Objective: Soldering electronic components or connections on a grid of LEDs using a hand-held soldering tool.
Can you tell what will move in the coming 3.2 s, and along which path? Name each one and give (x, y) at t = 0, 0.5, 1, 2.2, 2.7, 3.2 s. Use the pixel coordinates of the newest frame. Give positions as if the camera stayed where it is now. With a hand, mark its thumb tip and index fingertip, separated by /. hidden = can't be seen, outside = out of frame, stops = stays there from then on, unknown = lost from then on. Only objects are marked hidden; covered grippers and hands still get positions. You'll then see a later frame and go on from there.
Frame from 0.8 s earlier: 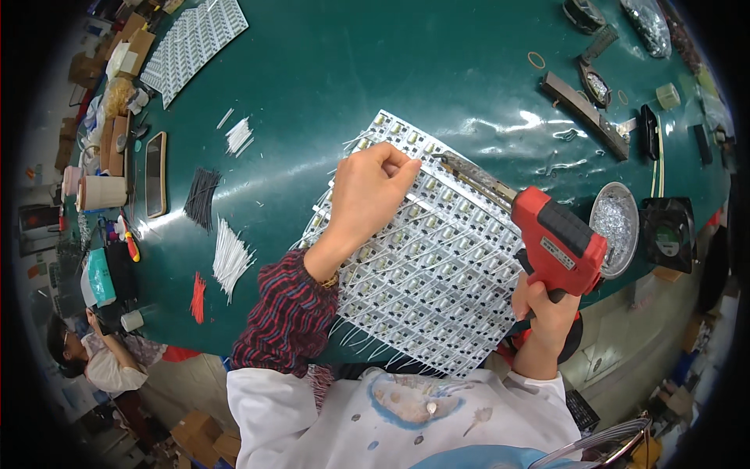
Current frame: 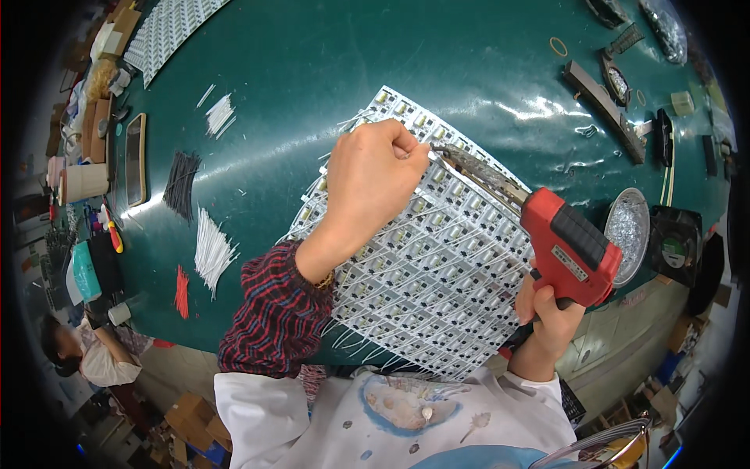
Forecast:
red soldering gun: (562, 243) (567, 247) (639, 362) (569, 263) stops
left hand: (421, 148)/(407, 154) (420, 150)/(405, 155) (406, 130)/(397, 132) (434, 163)/(419, 168) stops
right hand: (532, 290)/(538, 265) (533, 292)/(544, 250) (605, 379)/(624, 326) (556, 311)/(544, 269) (528, 309)/(545, 269) (526, 308)/(540, 271)

